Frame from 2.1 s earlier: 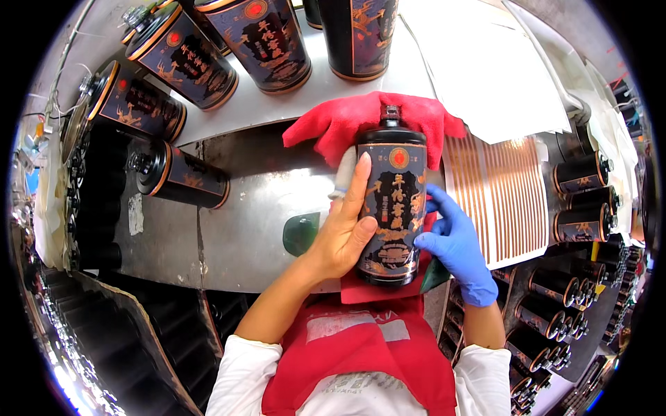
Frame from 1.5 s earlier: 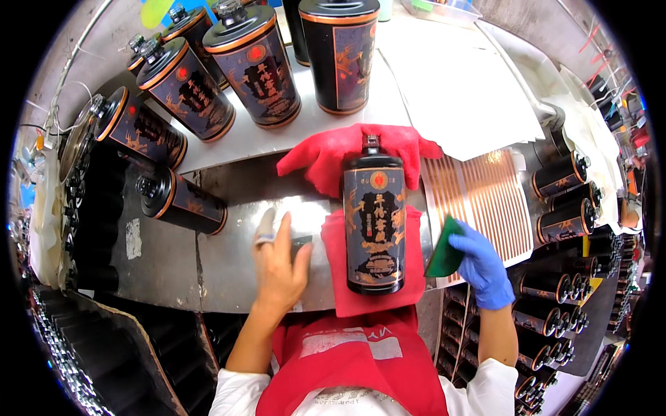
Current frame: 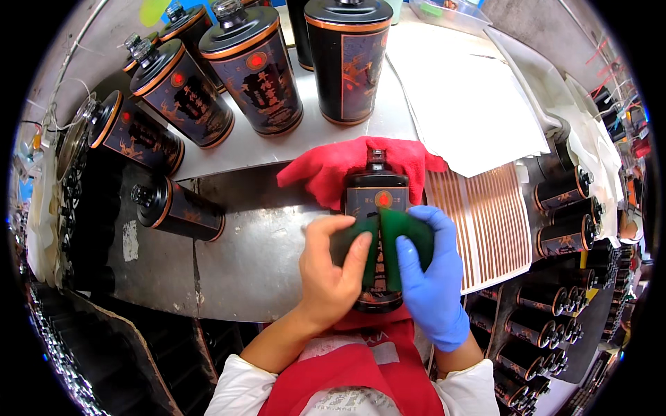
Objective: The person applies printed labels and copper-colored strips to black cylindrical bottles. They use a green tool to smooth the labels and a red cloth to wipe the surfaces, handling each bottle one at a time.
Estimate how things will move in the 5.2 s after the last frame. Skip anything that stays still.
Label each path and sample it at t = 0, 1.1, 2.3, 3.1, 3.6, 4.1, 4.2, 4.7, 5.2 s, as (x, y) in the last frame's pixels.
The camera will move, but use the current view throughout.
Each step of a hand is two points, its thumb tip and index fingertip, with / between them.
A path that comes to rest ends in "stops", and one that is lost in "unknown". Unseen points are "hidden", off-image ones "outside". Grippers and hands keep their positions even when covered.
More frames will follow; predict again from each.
green plastic scraper: (404, 245) (422, 214) (375, 326) (444, 341) (450, 355) (508, 319) (517, 309) (553, 256) (533, 239)
green plastic scraper: (355, 248) (314, 255) (294, 272) stops
copper-colored strip: hidden hidden hidden (447, 252) (453, 277) (522, 261) (535, 265) (550, 239) (488, 225)
left hand: (365, 238)/(348, 220) (313, 247)/(302, 238) (372, 297)/(356, 260) (387, 300)/(356, 242) (380, 296)/(359, 247) (458, 309)/(444, 261) (492, 285)/(472, 245) (497, 278)/(490, 280) (406, 251)/(400, 249)
right hand: (404, 241)/(417, 211) (418, 219)/(429, 204) (394, 337)/(388, 334) (459, 305)/(449, 314) (456, 324)/(451, 313) (498, 285)/(481, 288) (499, 303)/(490, 296) (533, 240)/(530, 236) (511, 222)/(508, 221)

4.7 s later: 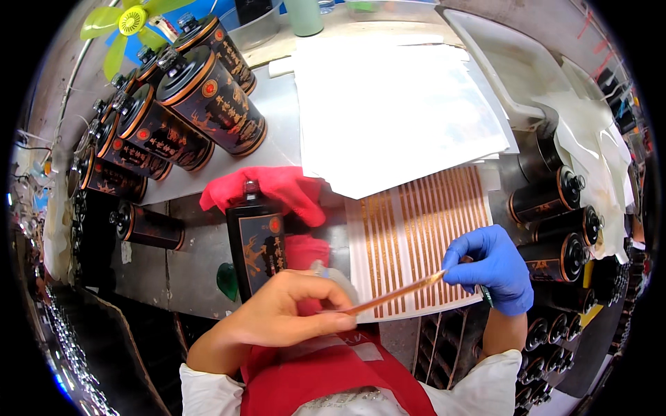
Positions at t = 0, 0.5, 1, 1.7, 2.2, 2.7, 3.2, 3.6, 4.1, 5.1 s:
black bottle with printed label: (258, 244) (258, 244) (258, 244) (258, 244) (258, 244) (258, 244) (258, 244) (265, 258) (274, 263) (272, 262)
green plastic scraper: (486, 295) (459, 269) (427, 245) (430, 249) (433, 251) (431, 246) (421, 245) (378, 255) (323, 258) (304, 256)
copper-colored strip: (395, 294) (317, 261) (279, 216) (286, 208) (284, 208) (289, 209) (315, 209) (277, 214) (250, 214) (246, 214)
left hand: (349, 319)/(350, 319) (255, 274)/(251, 271) (225, 227)/(224, 225) (242, 217)/(241, 216) (244, 216)/(240, 216) (243, 211)/(235, 212) (299, 332)/(288, 285) (270, 339)/(241, 276) (269, 336)/(250, 285) (284, 339)/(269, 292)
right hand: (443, 275)/(443, 269) (426, 247)/(423, 245) (403, 202)/(405, 206) (415, 195)/(419, 199) (421, 195)/(423, 201) (418, 195)/(420, 200) (404, 197)/(406, 207) (352, 210)/(356, 214) (294, 214)/(300, 219) (273, 216)/(282, 217)

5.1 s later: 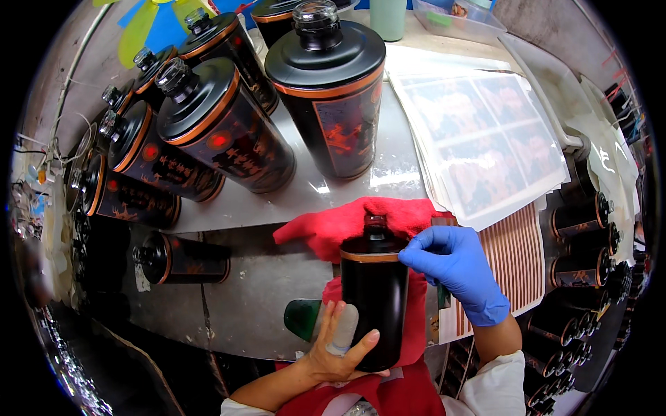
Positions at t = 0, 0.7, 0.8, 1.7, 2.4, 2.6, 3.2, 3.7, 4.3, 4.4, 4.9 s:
black bottle with printed label: (374, 300) (375, 302) (375, 302) (369, 280) (365, 291) (368, 294) (363, 293) (361, 284) (360, 289) (363, 290) (386, 297)
green plastic scraper: (442, 296) (458, 293) (459, 295) (459, 284) (425, 262) (409, 262) (397, 258) (416, 257) (411, 264) (429, 263) (447, 274)
copper-colored strip: (371, 257) (375, 255) (375, 255) (370, 248) (366, 239) (360, 245) (353, 242) (358, 243) (356, 243) (366, 244) (358, 243)
left hand: (389, 376)/(381, 335) (365, 322)/(323, 262) (363, 306)/(319, 246) (411, 360)/(416, 321) (354, 367)/(342, 314) (383, 374)/(364, 342) (395, 358)/(405, 338) (383, 361)/(386, 334) (380, 363)/(373, 324) (381, 370)/(372, 326) (393, 314)/(394, 257)
right hand: (402, 256)/(405, 255) (437, 243)/(433, 254) (443, 239)/(435, 253) (465, 246)/(444, 262) (424, 246)/(433, 224) (407, 253)/(422, 220) (402, 247)/(416, 220) (417, 246)/(429, 223) (411, 250)/(421, 226) (428, 249)/(436, 226) (446, 259)/(451, 241)

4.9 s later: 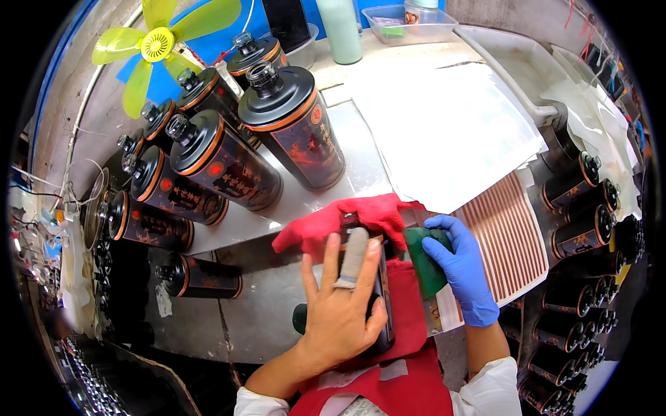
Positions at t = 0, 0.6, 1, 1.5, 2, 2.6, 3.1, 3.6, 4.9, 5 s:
black bottle with printed label: (373, 286) (350, 282) (366, 290) (362, 290) (359, 289) (359, 289) (359, 289) (359, 289) (359, 289) (361, 282)
green plastic scraper: (428, 258) (380, 255) (454, 281) (451, 348) (465, 352) (489, 358) (494, 341) (493, 340) (487, 323) (486, 324)
copper-colored strip: (343, 243) (335, 244) (360, 236) (354, 237) stops
copper-colored strip: hidden hidden hidden (453, 289) (457, 387) (404, 351) (408, 344) (406, 342) (427, 318) (428, 320)
left hand: (379, 299)/(367, 245) (367, 347)/(381, 327) (373, 318)/(332, 239) (376, 356)/(357, 293) (458, 386)/(460, 365) (344, 363)/(346, 358) (343, 358)/(346, 361) (336, 346)/(345, 350) (398, 361)/(377, 322) (398, 350)/(386, 315)
right hand: (424, 244)/(427, 227) (385, 244)/(388, 219) (470, 268)/(468, 256) (461, 315)/(460, 316) (461, 394)/(453, 385) (477, 331)/(480, 329) (484, 315)/(490, 312) (485, 313)/(490, 312) (472, 301)/(477, 300) (469, 301)/(474, 299)

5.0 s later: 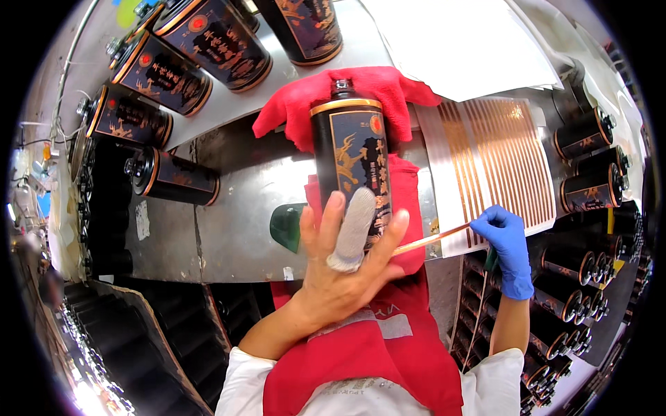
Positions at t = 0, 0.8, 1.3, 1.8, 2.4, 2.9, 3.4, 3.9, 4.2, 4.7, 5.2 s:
black bottle with printed label: (354, 166) (345, 177) (351, 175) (346, 178) (346, 179) (354, 178) (351, 176) (338, 178) (343, 173) (342, 171) (338, 175)
green plastic scraper: (491, 259) (462, 276) (433, 285) (422, 294) (431, 285) (441, 242) (435, 262) (404, 262) (383, 275) (398, 271) (405, 265)
copper-colored strip: (427, 241) (388, 256) (372, 259) (361, 260) (360, 259) (355, 259) (365, 255) (352, 257) stops
left hand: (392, 268)/(381, 210) (374, 257)/(353, 190) (383, 264)/(355, 199) (379, 271)/(336, 194) (366, 276)/(325, 192) (373, 256)/(335, 180) (379, 261)/(346, 182) (341, 243)/(305, 192) (360, 260)/(324, 193) (358, 253)/(353, 198) (353, 251)/(322, 194)
right hand: (474, 228)/(479, 227) (435, 247)/(440, 245) (398, 251)/(402, 248) (390, 260)/(392, 256) (400, 248)/(405, 247) (455, 224)/(450, 205) (433, 254)/(443, 235) (406, 252)/(418, 229) (390, 266)/(401, 241) (399, 264)/(412, 239) (402, 258)/(414, 234)

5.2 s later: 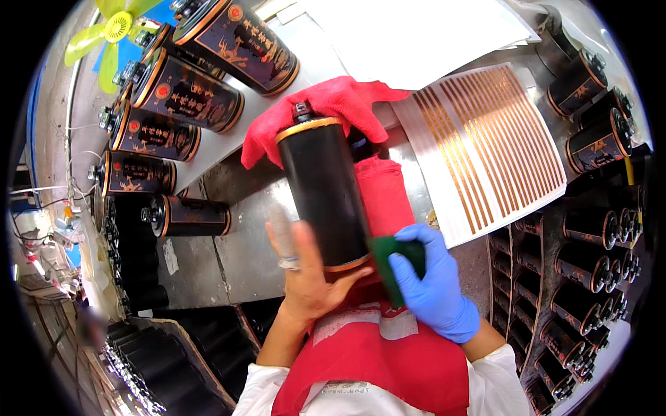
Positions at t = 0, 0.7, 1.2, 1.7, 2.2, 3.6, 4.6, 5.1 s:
black bottle with printed label: (324, 190) (338, 192) (352, 187) (208, 214) (209, 204) stops
green plastic scraper: (395, 266) (413, 242) (358, 103) (192, 216) (264, 170) (480, 163) hidden (531, 47)
plain black bottle: hidden hidden hidden (144, 295) (144, 295) (336, 191) (339, 193) (333, 193)
left hand: (350, 259)/(300, 215) (361, 259)/(304, 208) (355, 257)/(301, 218) (201, 264)/(167, 264) (141, 282)/(143, 319) (330, 179)/(319, 151) (335, 212)/(320, 172) (337, 204)/(309, 168)
right hand: (392, 260)/(401, 234) (415, 231)/(414, 211) (301, 106)/(321, 102) (166, 204)/(170, 189) (232, 147)/(226, 129) (460, 127)/(458, 101) unknown

